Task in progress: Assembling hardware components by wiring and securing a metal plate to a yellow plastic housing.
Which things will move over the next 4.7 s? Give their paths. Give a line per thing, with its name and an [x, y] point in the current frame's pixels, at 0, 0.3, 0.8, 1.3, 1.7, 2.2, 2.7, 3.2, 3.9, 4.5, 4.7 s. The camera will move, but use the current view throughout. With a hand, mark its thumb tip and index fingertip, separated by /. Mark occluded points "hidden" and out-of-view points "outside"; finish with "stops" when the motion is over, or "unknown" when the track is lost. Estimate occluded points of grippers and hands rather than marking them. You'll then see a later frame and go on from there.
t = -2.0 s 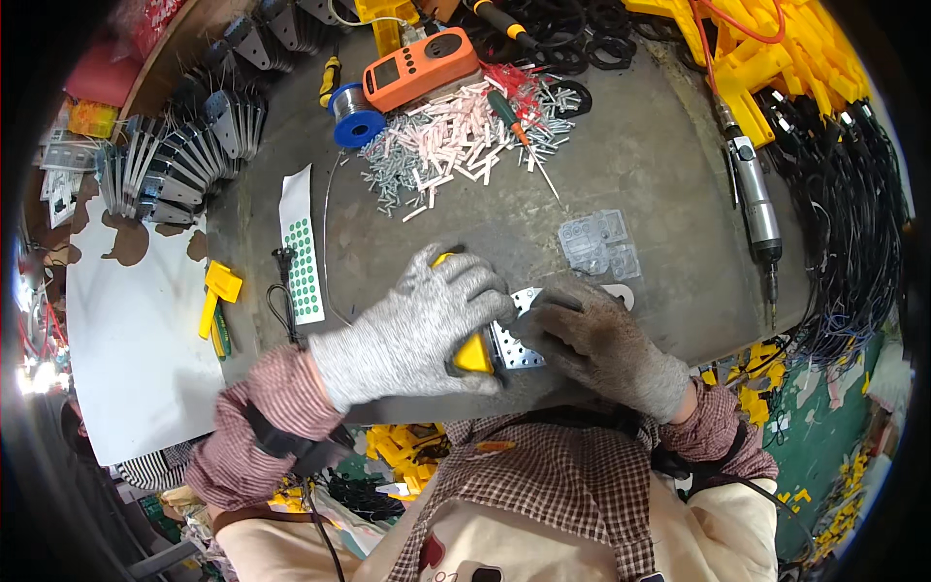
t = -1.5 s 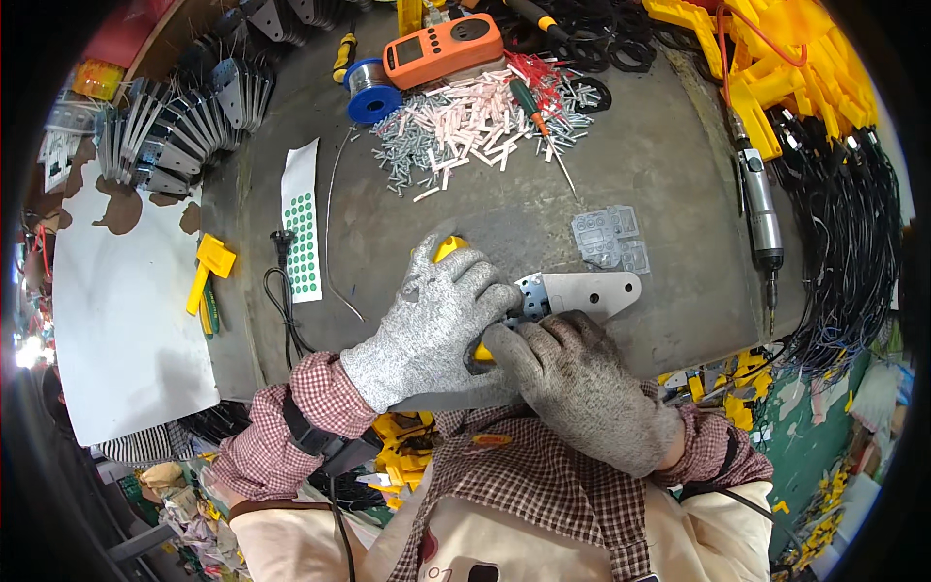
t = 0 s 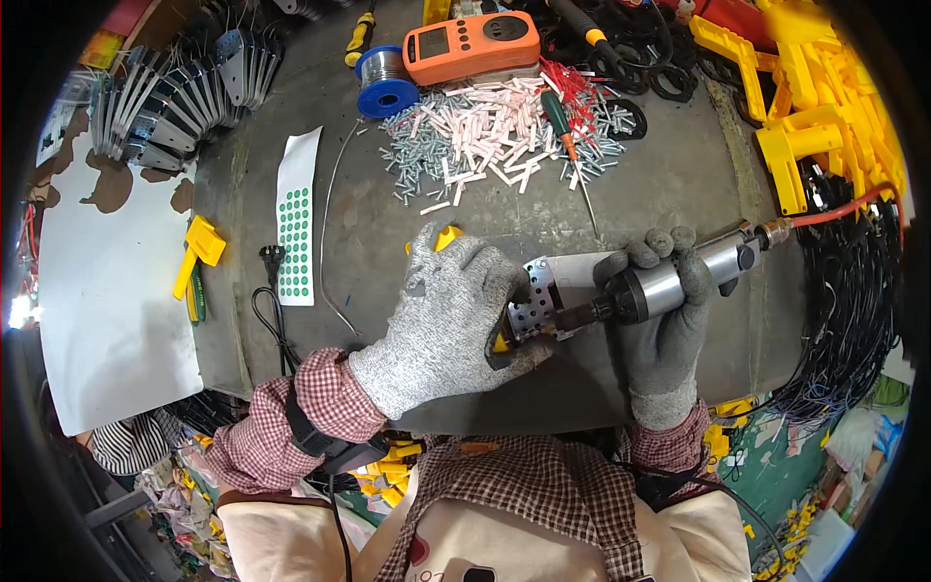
yellow-handled tool with metal plate: [506, 317] [508, 313] [509, 300] [504, 335] [483, 331] [508, 364] [507, 370] [506, 373] [504, 369] [501, 368] [501, 360]
silver pneumatic screwdriver: [672, 282] [683, 278] [690, 264] [671, 249] [746, 302] [699, 315] [699, 312] [692, 304] [699, 341] [701, 342] [715, 329]
left hand: [532, 344]/[513, 289] [538, 344]/[516, 290] [500, 307]/[507, 285] [519, 354]/[534, 265] [451, 415]/[432, 363] [455, 401]/[426, 357] [452, 406]/[426, 355] [448, 405]/[428, 356] [457, 405]/[428, 353] [458, 403]/[431, 351] [448, 400]/[424, 352]
right hand: [693, 260]/[679, 233] [695, 255]/[684, 206] [707, 236]/[696, 193] [687, 252]/[666, 195] [815, 334]/[815, 230] [726, 302]/[720, 257] [722, 300]/[714, 254] [712, 297]/[705, 254] [730, 334]/[722, 279] [722, 341]/[709, 288] [743, 305]/[720, 261]

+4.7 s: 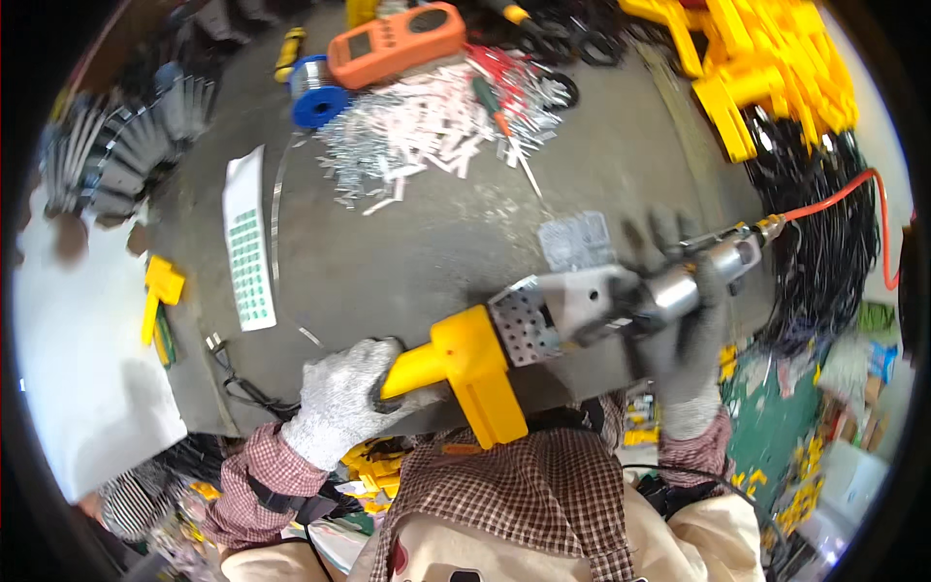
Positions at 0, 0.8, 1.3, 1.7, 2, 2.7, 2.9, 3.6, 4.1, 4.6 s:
yellow-handled tool with metal plate: [474, 352] [469, 374] [361, 305] [347, 295] [342, 316] [342, 316] [342, 316] [342, 316] [342, 316] [344, 305]
silver pneumatic screwdriver: [684, 284] [721, 213] stops
black power cord with plug: [239, 384] [122, 358] [444, 254] [393, 123] [447, 84] [476, 91] [475, 79] [435, 93] stops
sheet of green dot stickers: [247, 242] [247, 242] [247, 242] [247, 242] [247, 242] [249, 235] [251, 215] [234, 236] [245, 214] [252, 231]
left hand: [428, 400]/[396, 355] [353, 323]/[398, 301] [516, 301]/[474, 251] [497, 273]/[462, 228] [273, 229]/[215, 198] [255, 219]/[223, 178] [254, 204]/[213, 166] [231, 234]/[187, 191] [242, 225]/[195, 176] [400, 416]/[347, 352]
right hand: [708, 257]/[679, 220] [90, 278]/[64, 247] [417, 159]/[476, 110] [395, 51]/[417, 44] outside [440, 12]/[436, 12] [451, 8]/[445, 13] [234, 219]/[241, 194] [250, 199]/[259, 186] [355, 264]/[321, 259]

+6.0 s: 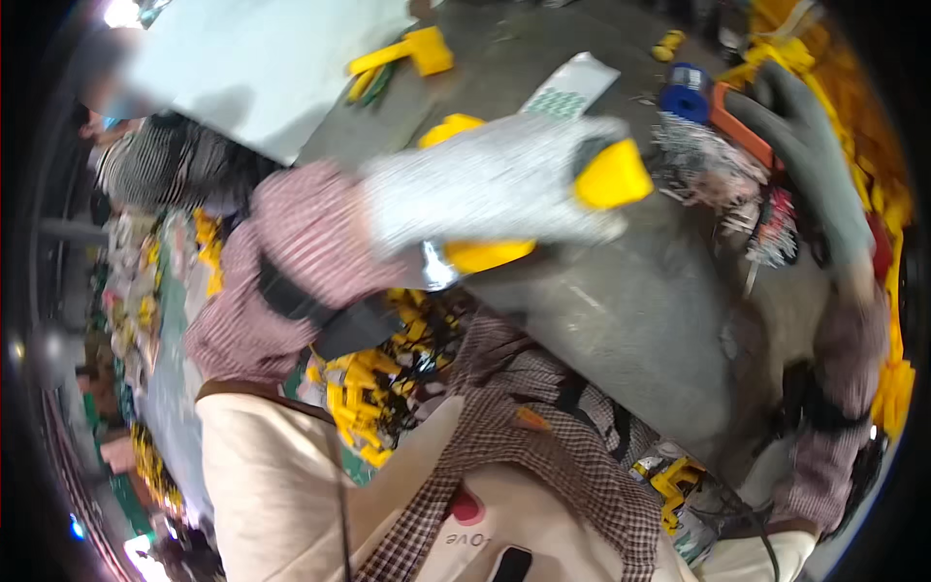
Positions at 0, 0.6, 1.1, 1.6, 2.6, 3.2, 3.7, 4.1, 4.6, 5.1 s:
perforated metal plate with wires: hidden hidden hidden [711, 193] [708, 318] [705, 332] [707, 335] [673, 336] [731, 318] [670, 335]
yellow plastic housing half: hidden hidden hidden hidden hidden hidden hidden [863, 248] [607, 345] [598, 303]
black ring spacer: hidden hidden hidden hidden [623, 289] [587, 257] [594, 276] [621, 312] hidden hidden
left hand: [596, 247]/[594, 185] [441, 355]/[433, 355] outside [663, 140]/[699, 118] [622, 352]/[684, 283] [580, 301]/[609, 226] [592, 322]/[627, 244] [596, 336]/[653, 289] [684, 366]/[720, 229] [572, 296]/[628, 258]
right hand: [736, 112]/[755, 111] [725, 401]/[734, 368] [710, 353]/[717, 339] [710, 360]/[714, 351] [652, 353]/[656, 337] [627, 303]/[633, 285] [640, 311]/[642, 278] [847, 288]/[854, 287] [696, 371]/[708, 327] [761, 318]/[786, 273]

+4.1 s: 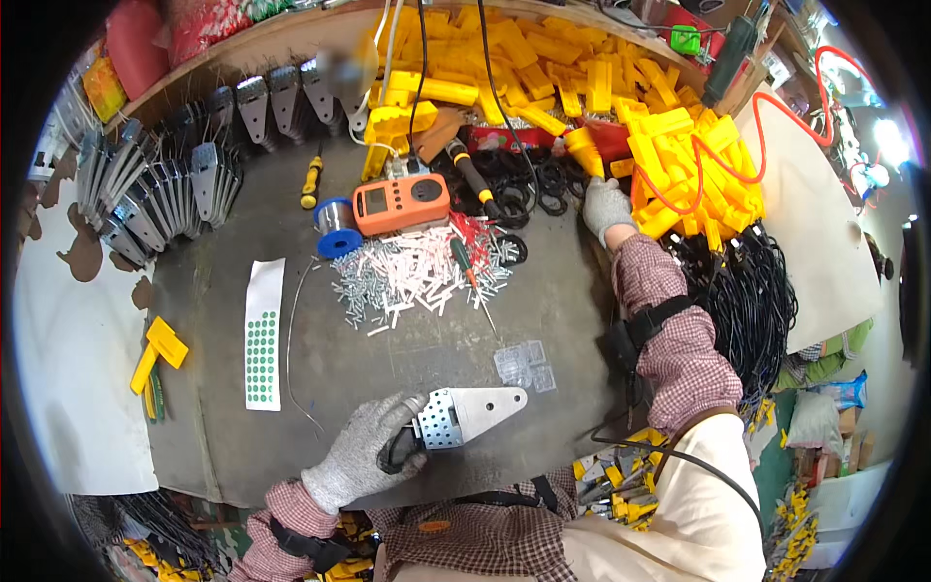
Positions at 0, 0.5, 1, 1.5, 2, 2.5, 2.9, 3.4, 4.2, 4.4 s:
perforated metal plate with wires: [465, 412] [452, 404] [456, 420] [464, 421] [468, 423] [474, 415] [463, 424] [451, 440] [468, 416] [472, 417]
yellow plastic housing half: [585, 151] [398, 488] [388, 450] [389, 444] [397, 449] [396, 448] [401, 458] [408, 462] stops
left hand: [417, 461]/[418, 400] [440, 470]/[394, 354] [371, 458]/[376, 408] [412, 499]/[411, 434] [417, 508]/[419, 428] [420, 506]/[424, 422] [425, 514]/[437, 440] [434, 520]/[442, 440] [428, 513]/[437, 442] [429, 513]/[441, 440]
right hand: [597, 193]/[603, 184] [479, 440]/[456, 410] [521, 327]/[514, 273] [552, 191]/[559, 175] [499, 263]/[497, 244] [528, 274]/[532, 262] [470, 408]/[461, 397] [452, 428]/[434, 416] [480, 338]/[473, 322] [490, 289]/[503, 276]

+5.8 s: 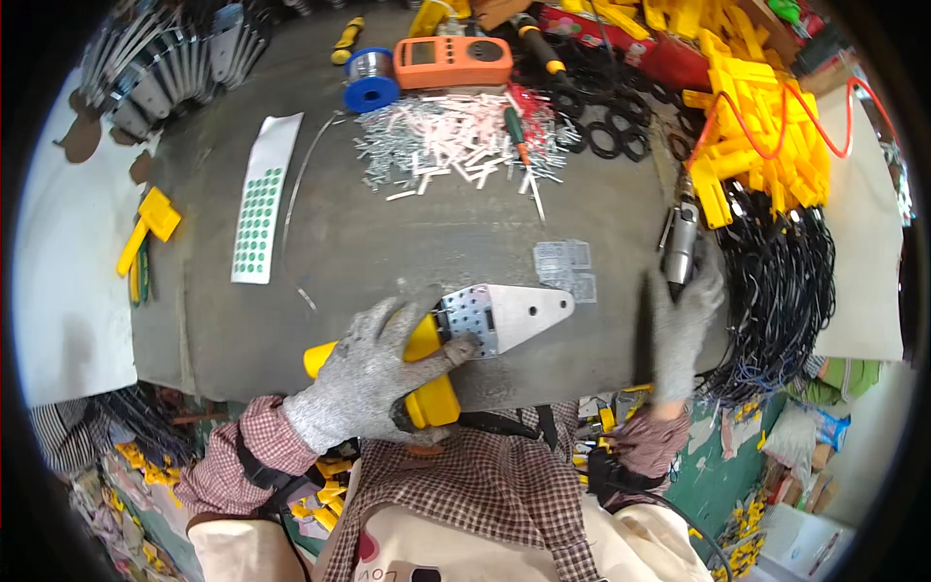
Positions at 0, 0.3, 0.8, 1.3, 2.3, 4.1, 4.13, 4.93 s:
silver pneumatic screwdriver: [681, 242] [685, 249] [599, 273] [590, 273] [662, 203] [686, 192] stops
perforated metal plate with wires: [502, 316] [501, 315] [492, 317] [488, 308] [507, 275] [433, 310] [431, 309] [397, 312]
yellow plastic housing half: [422, 367] [421, 366] [420, 365] [425, 367] [444, 384] [483, 313] stops
left hand: [434, 434]/[459, 346] [438, 433]/[466, 344] [443, 431]/[472, 344] [440, 428]/[463, 338] [500, 315]/[455, 274] [419, 260]/[434, 247] [416, 263]/[433, 250] [431, 175]/[434, 153]
right hand: [647, 276]/[690, 242] [674, 256]/[670, 218] [624, 252]/[616, 229] [616, 252]/[611, 223] [660, 191]/[661, 183] [594, 286]/[591, 239] [563, 318]/[559, 267] [509, 205]/[492, 197]

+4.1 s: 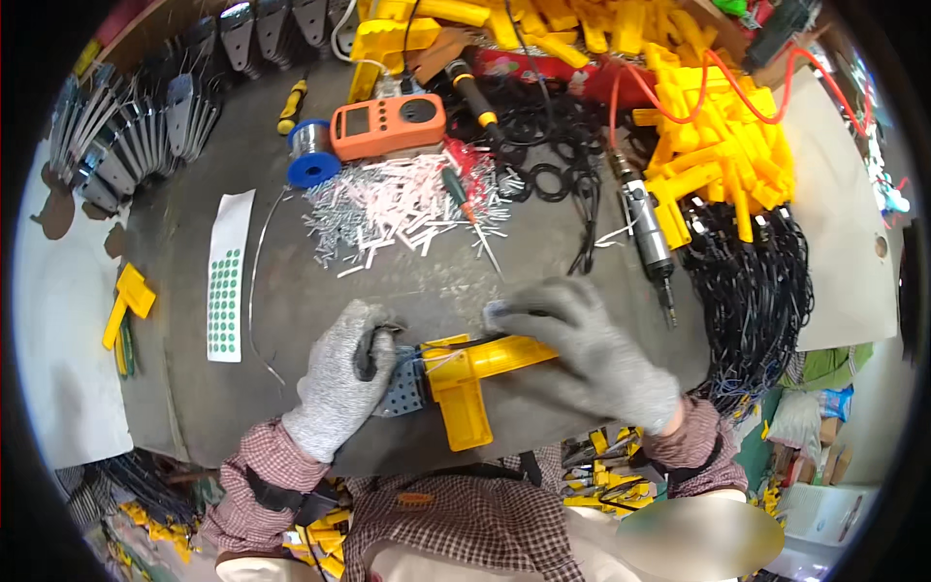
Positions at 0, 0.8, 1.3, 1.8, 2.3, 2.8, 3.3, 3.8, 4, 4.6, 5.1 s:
perforated metal plate with wires: [393, 384] [364, 388] stops
black power cord with stripped wires: [582, 259] [595, 251] [588, 240] [585, 236] [586, 238] [589, 243] [601, 258] [603, 259] [602, 260] [598, 256] [596, 248]
small white insulating sleeve: hidden [390, 258] [412, 291] [413, 288] [417, 285] [469, 285] [446, 324] [452, 339] [454, 339] [436, 325] [432, 284]
small white insulating sleeve: hidden hidden hidden hidden hidden hidden hidden [392, 289] [396, 298] [420, 287] [440, 277]
left hand: [381, 335]/[394, 322] [382, 255]/[385, 230] [395, 284]/[406, 268] [394, 285]/[407, 270] [403, 289]/[406, 263] [401, 297]/[407, 274] [351, 283]/[343, 265] [404, 300]/[406, 283] [404, 311]/[405, 284] [416, 313]/[420, 292] [419, 302]/[414, 275]
right hand: [523, 377]/[515, 330] [462, 273]/[448, 263] [450, 295]/[457, 282] [447, 304]/[455, 285] [448, 295]/[459, 275] [483, 273]/[469, 265] [456, 297]/[450, 291] [451, 312]/[444, 305] [448, 313]/[445, 307] [474, 310]/[450, 249] [470, 293]/[448, 241]

